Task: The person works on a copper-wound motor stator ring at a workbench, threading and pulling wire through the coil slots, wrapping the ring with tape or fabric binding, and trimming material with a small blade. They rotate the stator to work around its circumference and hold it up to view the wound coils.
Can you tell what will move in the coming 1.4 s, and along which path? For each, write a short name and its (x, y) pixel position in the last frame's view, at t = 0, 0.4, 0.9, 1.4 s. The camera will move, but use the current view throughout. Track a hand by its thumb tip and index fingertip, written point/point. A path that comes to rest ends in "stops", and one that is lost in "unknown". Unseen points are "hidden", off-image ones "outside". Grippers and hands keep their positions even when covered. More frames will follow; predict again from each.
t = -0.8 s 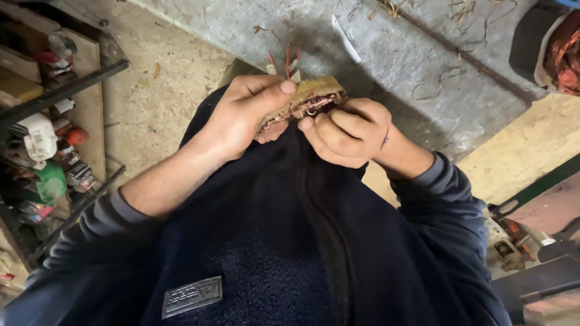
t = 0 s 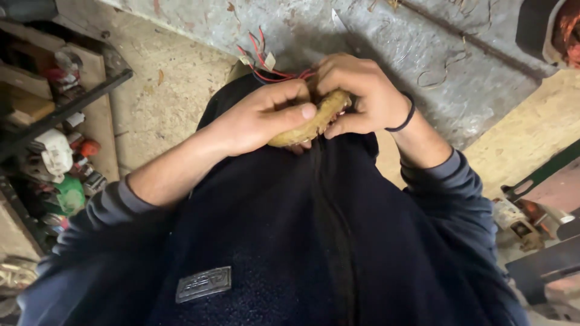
tape-wrapped copper stator ring with lead wires: (306, 109) (303, 143) (290, 126) (274, 126)
left hand: (309, 113)/(308, 120) (285, 171)/(266, 168) (194, 36)/outside (231, 119)/(258, 62)
right hand: (328, 137)/(322, 91) (297, 176)/(317, 146) (285, 156)/(287, 162) (292, 162)/(287, 158)

